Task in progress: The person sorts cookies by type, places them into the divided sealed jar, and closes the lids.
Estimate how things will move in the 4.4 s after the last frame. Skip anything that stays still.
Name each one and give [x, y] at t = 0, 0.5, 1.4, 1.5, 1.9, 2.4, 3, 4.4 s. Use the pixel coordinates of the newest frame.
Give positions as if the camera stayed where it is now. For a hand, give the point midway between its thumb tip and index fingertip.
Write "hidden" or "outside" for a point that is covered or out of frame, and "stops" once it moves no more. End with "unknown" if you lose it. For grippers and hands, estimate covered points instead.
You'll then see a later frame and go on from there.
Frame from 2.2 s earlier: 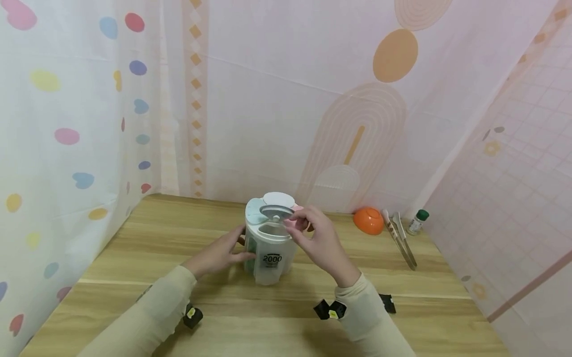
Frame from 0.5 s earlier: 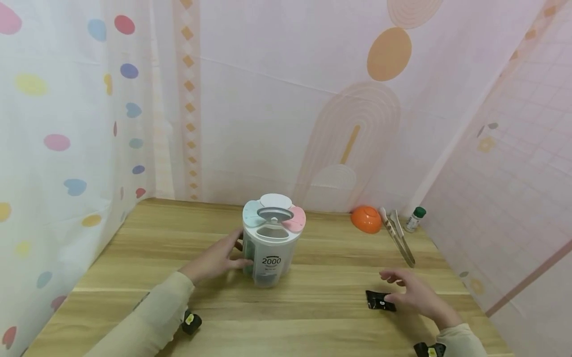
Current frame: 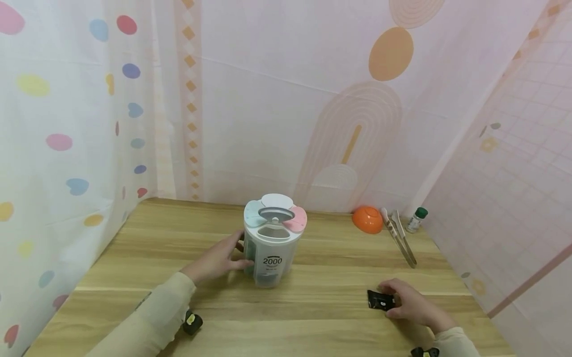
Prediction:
black cookie packet: [382, 300] [379, 299] [352, 268] [350, 264] [336, 246] [312, 227] [294, 225] hidden
right hand: [366, 299] [365, 298] [339, 264] [336, 261] [324, 244] [303, 228] [285, 225] [279, 225]

